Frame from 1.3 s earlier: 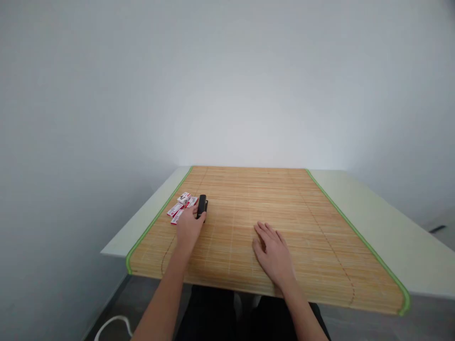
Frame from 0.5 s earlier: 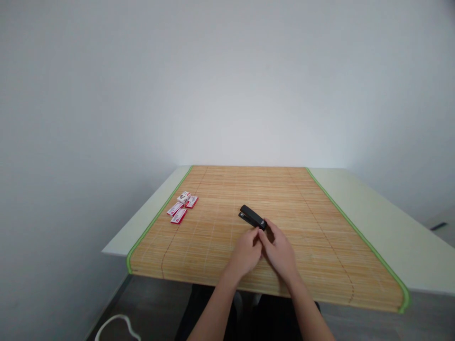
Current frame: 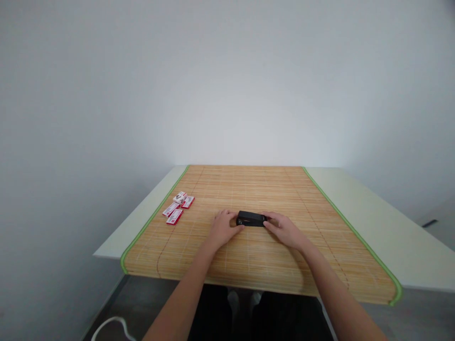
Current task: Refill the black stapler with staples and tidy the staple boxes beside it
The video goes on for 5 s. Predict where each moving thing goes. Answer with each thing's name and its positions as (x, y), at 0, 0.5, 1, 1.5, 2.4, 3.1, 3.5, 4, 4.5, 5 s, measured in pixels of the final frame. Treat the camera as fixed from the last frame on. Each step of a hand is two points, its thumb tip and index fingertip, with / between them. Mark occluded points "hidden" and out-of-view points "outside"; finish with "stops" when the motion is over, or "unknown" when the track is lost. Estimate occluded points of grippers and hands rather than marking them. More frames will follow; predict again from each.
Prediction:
black stapler: (252, 219) (249, 217) (261, 220) (266, 220) stops
red and white staple box: (188, 202) (188, 202) (188, 202) (188, 202) (188, 202) (200, 207) (230, 246) (244, 248) (257, 246) (258, 245)
left hand: (244, 227)/(240, 217) (246, 226)/(243, 219) (247, 227)/(244, 219) (246, 226)/(244, 219) (239, 225)/(230, 208) (202, 211)/(201, 206) (228, 253)/(234, 244) (240, 256)/(239, 243) (254, 255)/(252, 240) (259, 255)/(258, 240)
right hand: (266, 223)/(260, 214) (243, 220)/(242, 216) (276, 207)/(272, 202) (299, 220)/(295, 213) (297, 222)/(297, 208) (298, 221)/(295, 211) (298, 222)/(296, 212) (302, 240)/(297, 230) (288, 267)/(272, 249) (282, 266)/(267, 250)

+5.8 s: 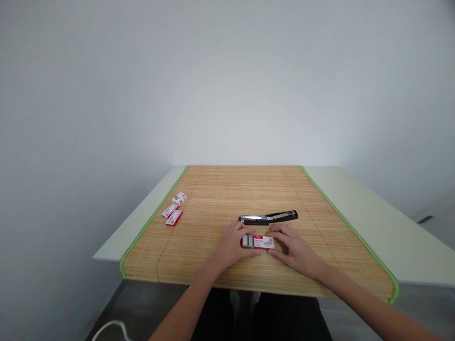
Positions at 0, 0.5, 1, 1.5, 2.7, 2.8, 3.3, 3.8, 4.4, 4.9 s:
black stapler: (267, 219) (267, 219) (267, 219) (267, 219) (267, 219) (267, 219) (267, 219) (258, 220) stops
red and white staple box: (259, 242) (258, 243) (259, 244) (259, 243) (268, 247) (268, 246) (253, 242) stops
left hand: (261, 256)/(257, 234) (250, 250)/(247, 238) (247, 241)/(253, 241) (246, 241)/(254, 245) (260, 258)/(267, 258) (258, 256)/(267, 256) (244, 228)/(244, 214) (245, 227)/(243, 219) stops
right hand: (273, 251)/(267, 237) (272, 250)/(266, 239) (271, 251)/(265, 237) (271, 250)/(265, 237) (267, 259)/(263, 253) (266, 257)/(263, 252) (258, 228)/(254, 220) (250, 217)/(254, 216) (247, 218)/(255, 219) (247, 216)/(256, 219)

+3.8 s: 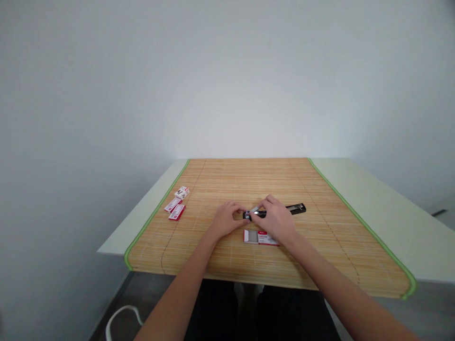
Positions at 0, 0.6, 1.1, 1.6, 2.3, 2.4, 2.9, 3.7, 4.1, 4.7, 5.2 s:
right hand: (254, 211)/(259, 210) (252, 212)/(260, 214) (251, 211)/(261, 213) (251, 211)/(261, 214) (259, 214)/(257, 207) (258, 214)/(256, 209) (254, 213)/(254, 211) (253, 214)/(254, 212) (256, 213)/(256, 209) (254, 214)/(251, 212) (256, 211)/(248, 211)

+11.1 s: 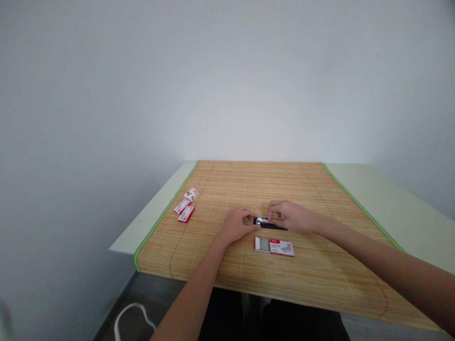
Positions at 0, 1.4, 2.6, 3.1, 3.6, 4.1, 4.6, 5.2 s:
black stapler: (278, 225) (298, 218) stops
left hand: (261, 228)/(258, 219) (260, 220)/(260, 224) (262, 220)/(264, 226) (264, 225)/(266, 228) (263, 226)/(265, 228) (264, 227)/(265, 227) (265, 224)/(267, 230) (271, 228)/(271, 230)
right hand: (274, 222)/(271, 223) (275, 221)/(269, 224) (277, 226)/(269, 227) (280, 230)/(269, 226) (280, 233)/(271, 232) (280, 231)/(269, 225) (280, 229)/(271, 224) (278, 227)/(277, 224)

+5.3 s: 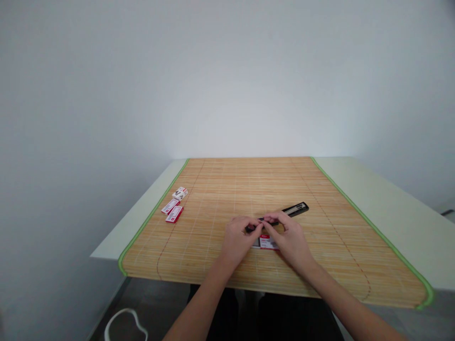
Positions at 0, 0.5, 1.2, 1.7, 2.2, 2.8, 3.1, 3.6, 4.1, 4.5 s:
black stapler: (284, 213) (275, 216) (287, 214) (287, 214) (268, 217) (262, 217) (262, 218) (267, 218) (271, 219) (278, 219)
silver strip of staples: (261, 221) (257, 233) (257, 224) (256, 222) (258, 213) (252, 216) (251, 216) (255, 216) stops
left hand: (261, 226)/(262, 227) (251, 229)/(252, 221) (254, 227)/(258, 222) (253, 220)/(258, 215) (250, 227)/(248, 215) stops
right hand: (266, 223)/(264, 218) (264, 234)/(263, 232) (263, 229)/(260, 226) (257, 227)/(253, 221) (259, 215)/(258, 214) (252, 217)/(252, 216) (253, 218)/(254, 217) (265, 221)/(262, 219) (275, 219)/(267, 208) (309, 220)/(302, 208)

